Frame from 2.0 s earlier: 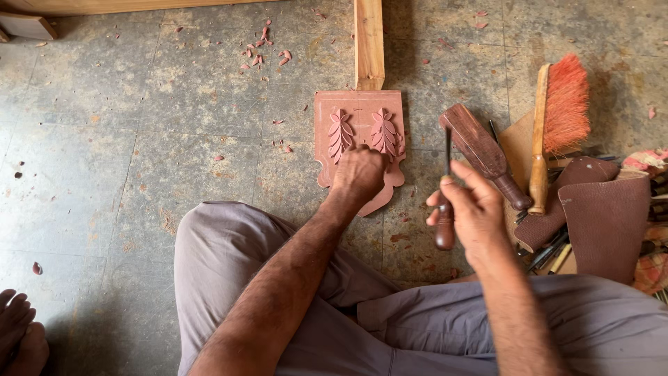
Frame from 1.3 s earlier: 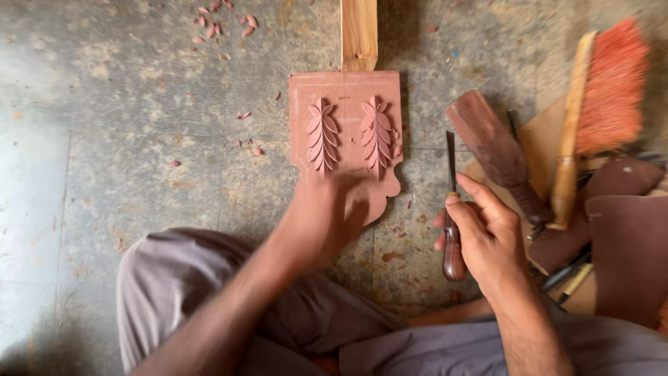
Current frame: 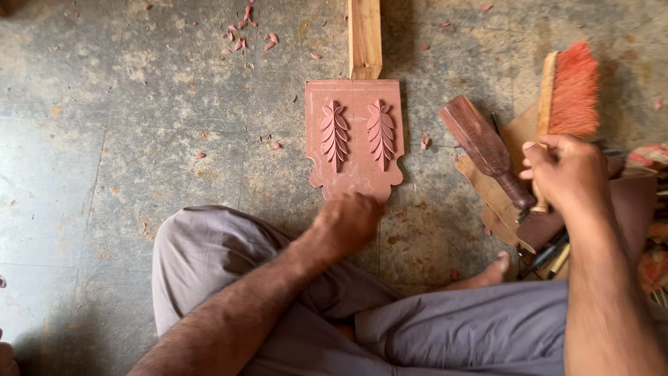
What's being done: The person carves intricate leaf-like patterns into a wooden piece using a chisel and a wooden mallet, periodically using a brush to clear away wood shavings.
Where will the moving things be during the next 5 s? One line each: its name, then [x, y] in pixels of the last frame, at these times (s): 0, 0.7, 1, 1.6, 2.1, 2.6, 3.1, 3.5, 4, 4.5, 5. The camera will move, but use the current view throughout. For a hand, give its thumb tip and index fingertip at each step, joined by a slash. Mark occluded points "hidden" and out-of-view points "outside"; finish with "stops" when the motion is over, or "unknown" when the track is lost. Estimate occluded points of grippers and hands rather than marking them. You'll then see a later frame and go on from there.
chisel with dark wooden handle: hidden [274, 162] [246, 155] [260, 157] [291, 169] [334, 182] [378, 185] [517, 169] [530, 157] [527, 151] [516, 149]
wooden brush with orange bristles: [557, 113] [587, 105] [383, 158] [336, 165] [572, 123] [589, 130] [558, 139] stops
left hand: [383, 210]/[365, 214] [281, 126]/[295, 147] [244, 115]/[259, 146] [264, 121]/[275, 151] [300, 131]/[306, 170] [343, 148]/[339, 178] [377, 173]/[380, 185] [399, 228]/[380, 235] [428, 240]/[425, 225] [451, 252]/[469, 224] [469, 242]/[482, 218]
right hand: [529, 148]/[536, 139] [556, 137]/[559, 147] [391, 212]/[392, 216] [371, 223]/[372, 219] [553, 164]/[567, 162] [548, 184]/[599, 159] [380, 230]/[380, 218] [484, 183]/[489, 178] [498, 171]/[499, 169] [495, 165]/[496, 164] [486, 164]/[488, 161]

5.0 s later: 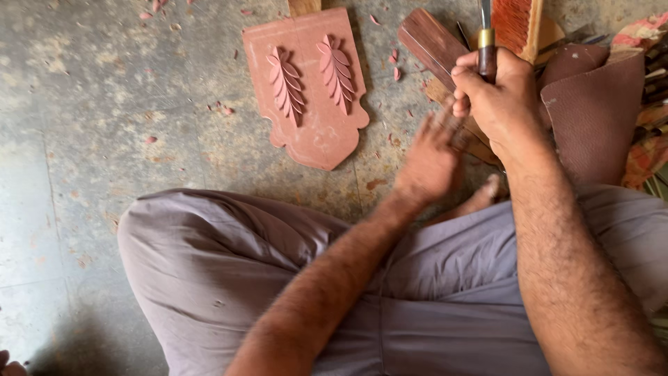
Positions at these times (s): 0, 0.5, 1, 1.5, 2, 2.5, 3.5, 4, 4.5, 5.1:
chisel with dark wooden handle: [486, 42] [509, 30] [533, 14] [551, 7] [548, 3] [544, 2] outside [477, 15] [423, 55] outside
reddish-brown wooden mallet: [440, 50] [440, 50] [440, 50] [440, 50] [440, 50] [440, 50] [440, 50] [440, 50] [419, 45] outside
left hand: [460, 164]/[469, 135] [421, 164]/[384, 123] [401, 192]/[366, 150] [415, 167]/[405, 124] [441, 191]/[463, 170] [403, 136]/[383, 100] [421, 127]/[410, 110] [402, 114]/[404, 99] [419, 152]/[401, 115] [429, 105]/[412, 69]
right hand: [456, 71]/[458, 66] [470, 62]/[472, 57] [490, 43]/[491, 41] [505, 39]/[508, 34] [502, 35]/[504, 30] [500, 36]/[502, 31] [503, 27]/[504, 25] [458, 47]/[466, 49] [424, 79]/[437, 60] [472, 9]/[491, 12]

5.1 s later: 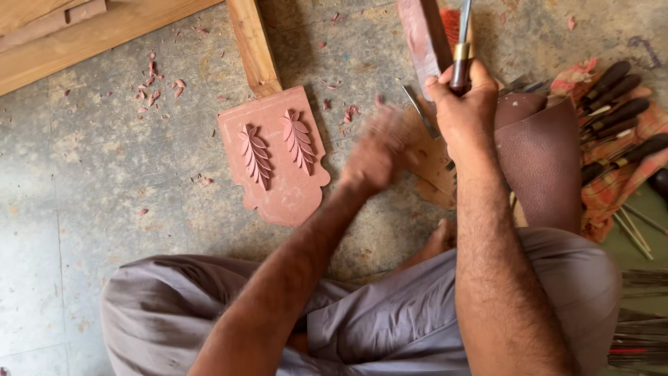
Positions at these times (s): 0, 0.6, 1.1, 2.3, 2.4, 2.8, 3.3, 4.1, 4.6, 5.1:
chisel with dark wooden handle: [461, 53] [454, 66] [433, 82] [438, 77] [434, 81] [421, 94] [400, 101] [320, 229] [327, 223] [321, 221]
reddish-brown wooden mallet: [429, 52] [424, 72] [409, 90] [409, 79] [406, 82] [399, 96] [391, 112] [415, 132] stops
left hand: [408, 158]/[391, 125] [367, 195]/[359, 181] [396, 166]/[368, 129] [377, 116]/[373, 135] [355, 72]/[341, 56] [375, 135]/[379, 128] [335, 260]/[338, 241] [244, 175]/[254, 175] [71, 330]/[74, 334] outside
right hand: [428, 78]/[444, 81] [423, 92]/[438, 92] [415, 112]/[426, 110] [416, 108]/[428, 106] [413, 110]/[424, 109] [406, 118]/[417, 119] [397, 125]/[409, 123] [325, 260]/[328, 256] [343, 255]/[344, 252] [331, 250]/[336, 250]

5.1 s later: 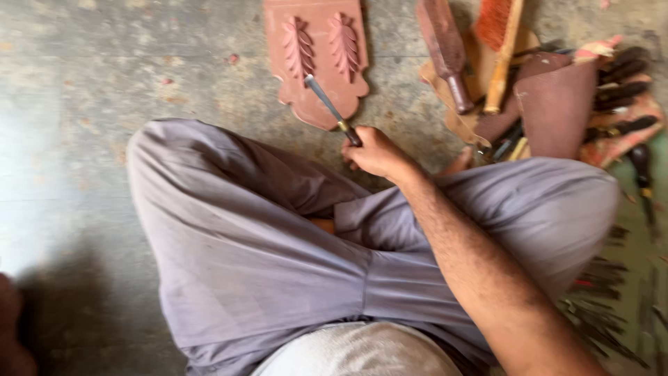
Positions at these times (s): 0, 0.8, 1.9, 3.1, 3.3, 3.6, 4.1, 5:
chisel with dark wooden handle: [340, 121] [339, 129] [385, 85] [406, 52] [395, 64] [391, 71] [370, 112] [378, 105]
left hand: [22, 265]/[25, 270] [13, 274]/[19, 278] [66, 181]/[73, 180] [334, 107]/[347, 84] [342, 110]/[345, 86] [349, 111]/[348, 103] [362, 96]/[368, 109] [328, 62]/[334, 82]
right hand: [344, 149]/[347, 152] [347, 157]/[350, 155] [375, 118]/[378, 112] [393, 80]/[395, 77] [388, 90]/[389, 87] [384, 97]/[386, 93] [367, 140]/[364, 140] [373, 128]/[382, 122]

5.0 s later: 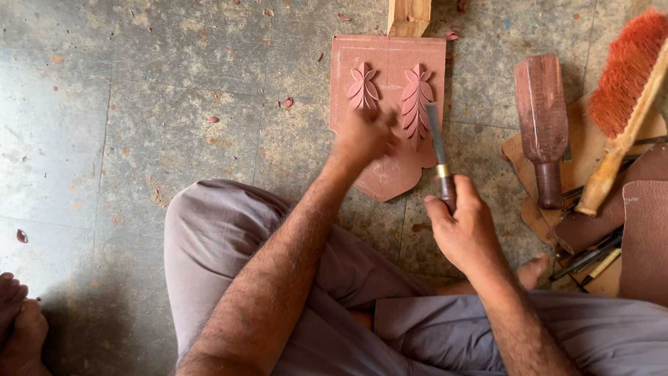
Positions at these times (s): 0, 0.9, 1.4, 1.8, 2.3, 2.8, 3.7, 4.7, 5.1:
chisel with dark wooden handle: [441, 170] [424, 178] [424, 179] [423, 178] [425, 177] [426, 177] [423, 175] stops
left hand: [391, 102]/[392, 123] [417, 149]/[417, 167] [416, 152]/[416, 168] [414, 149]/[415, 168] [415, 150]/[417, 167] [415, 148]/[418, 166] [414, 148]/[416, 168] [412, 145]/[411, 161] [411, 140]/[411, 159]
right hand: [429, 199]/[441, 190] [426, 195]/[431, 173] [427, 195]/[431, 173] [425, 193]/[430, 171] [427, 192]/[431, 170] [429, 195]/[432, 173] [427, 190]/[431, 169] [422, 191]/[425, 168] [420, 197]/[427, 174]

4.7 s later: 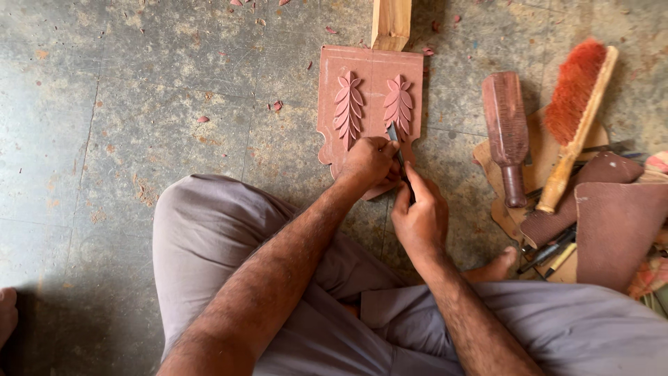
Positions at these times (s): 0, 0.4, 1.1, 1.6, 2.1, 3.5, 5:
chisel with dark wooden handle: [403, 167] [404, 170] [405, 171] [406, 170] [403, 167] [423, 161] [400, 165]
left hand: [397, 145]/[397, 160] [396, 141]/[396, 159] [399, 145]/[400, 162] [400, 145]/[401, 163] [400, 143]/[400, 160] [376, 150]/[391, 117] [396, 146]/[392, 155]
right hand: [407, 185]/[409, 164] [405, 191]/[411, 170] [408, 190]/[413, 171] [408, 188]/[415, 170] [406, 187]/[414, 168] [420, 174]/[430, 157] [406, 187]/[410, 170]

